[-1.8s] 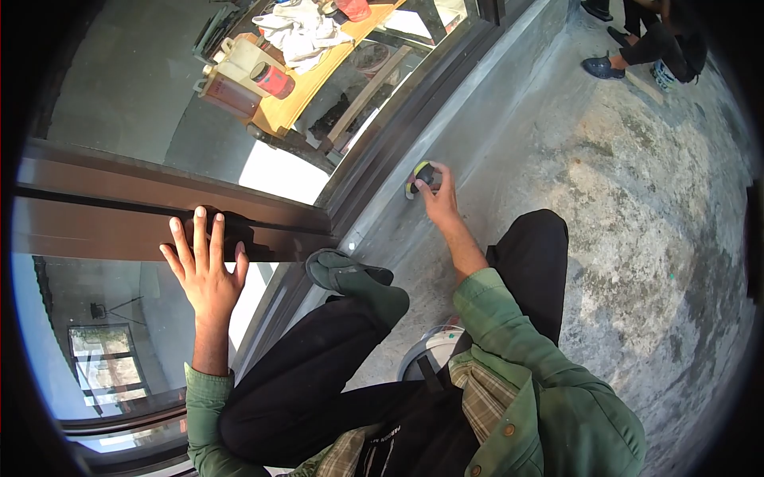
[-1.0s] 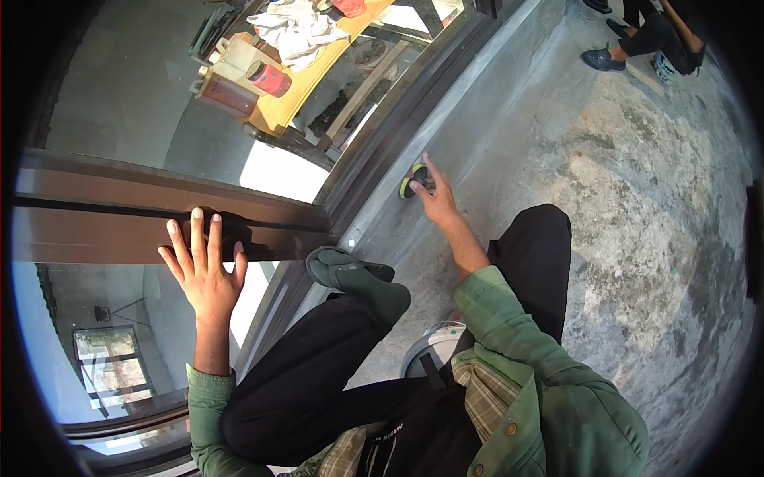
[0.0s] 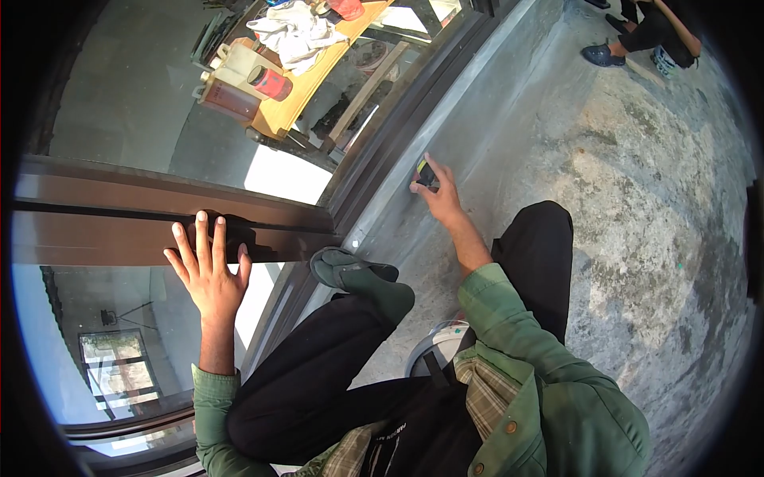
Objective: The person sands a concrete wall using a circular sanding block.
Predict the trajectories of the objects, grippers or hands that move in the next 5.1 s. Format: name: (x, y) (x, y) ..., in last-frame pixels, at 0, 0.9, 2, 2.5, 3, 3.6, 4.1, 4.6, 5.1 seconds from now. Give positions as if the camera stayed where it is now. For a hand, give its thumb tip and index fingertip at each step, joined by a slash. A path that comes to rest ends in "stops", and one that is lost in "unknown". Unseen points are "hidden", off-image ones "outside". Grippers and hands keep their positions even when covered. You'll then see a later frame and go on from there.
right hand: (410, 188)/(427, 153) (408, 180)/(433, 161) (405, 189)/(427, 155) (407, 189)/(422, 154) (407, 188)/(423, 153) (406, 182)/(427, 153) (412, 168)/(427, 152) stops

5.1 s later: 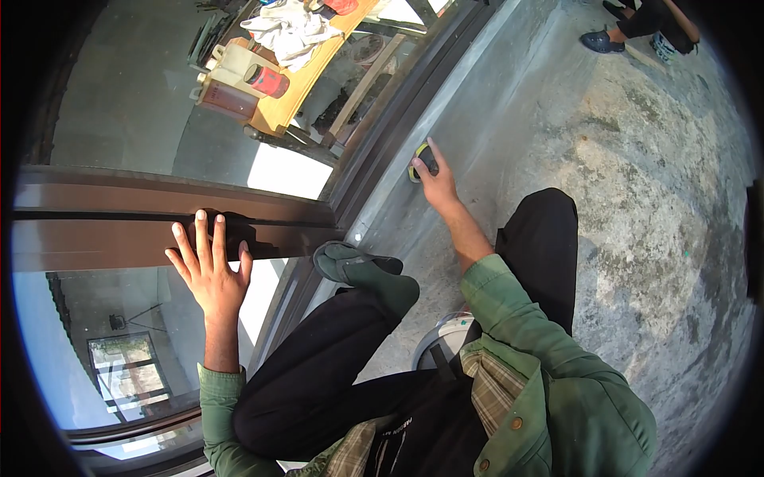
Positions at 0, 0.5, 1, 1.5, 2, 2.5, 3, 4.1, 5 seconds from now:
round black and yellow sanding block: (424, 161) (429, 146) (319, 212) (329, 223) (319, 226) (318, 211) (321, 207) (303, 211) (309, 220)
left hand: (239, 241)/(218, 213) (243, 243)/(223, 219) (337, 269)/(299, 194) (346, 276)/(312, 206) (347, 270)/(295, 208) (347, 263)/(278, 193) (340, 255)/(286, 191) (321, 238)/(274, 184) (323, 245)/(282, 179)
right hand: (414, 160)/(426, 140) (433, 135)/(438, 121) (350, 181)/(319, 156) (354, 177)/(318, 170) (355, 191)/(308, 185) (354, 165)/(305, 178) (357, 158)/(301, 175) (328, 265)/(304, 156) (321, 266)/(295, 189)

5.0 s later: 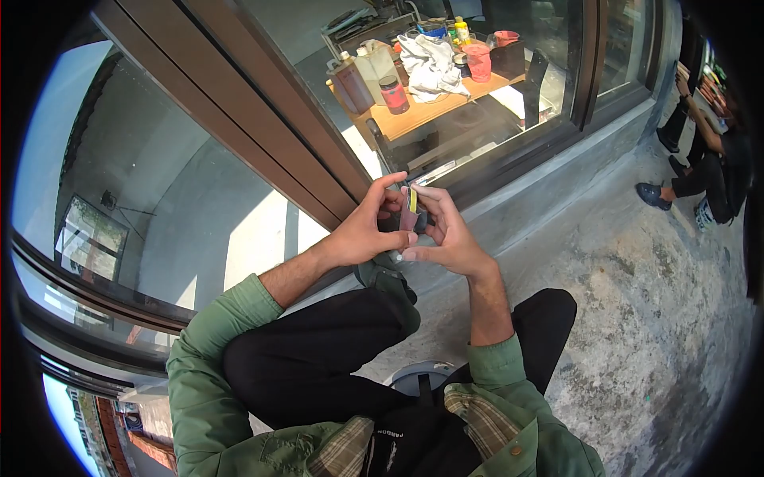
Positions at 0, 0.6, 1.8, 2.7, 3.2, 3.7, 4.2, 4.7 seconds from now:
round black and yellow sanding block: (412, 215) (469, 200) (485, 231) (512, 219) (506, 216) (509, 226) (499, 223) (482, 239)
left hand: (409, 239)/(406, 176) (397, 236)/(384, 171) unknown
right hand: (406, 251)/(416, 188) (455, 210)/(472, 182) (479, 224)/(493, 225) (509, 212)/(522, 216) (500, 214)/(516, 214) (505, 217)/(516, 222) (497, 217)/(510, 219) (477, 232)/(491, 237)

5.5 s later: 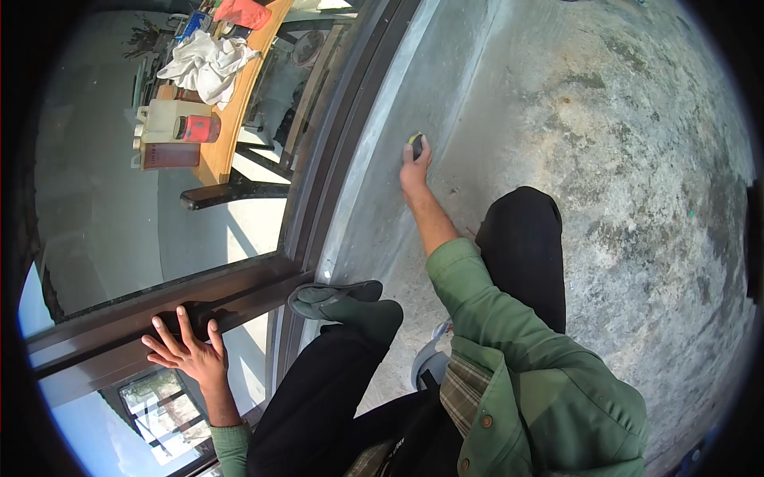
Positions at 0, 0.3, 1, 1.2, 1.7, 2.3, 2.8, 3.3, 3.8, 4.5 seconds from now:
round black and yellow sanding block: (415, 147) (391, 151) (419, 152) (399, 215) (407, 200) (415, 183) (418, 182) (400, 233) (412, 163) (416, 168)
right hand: (402, 143)/(420, 132) (378, 158)/(402, 136) (408, 152)/(426, 142) (388, 209)/(405, 202) (395, 198)/(415, 189) (405, 181)/(422, 175) (410, 176)/(420, 173) (397, 222)/(403, 223) (402, 164)/(419, 152) (409, 163)/(422, 157)

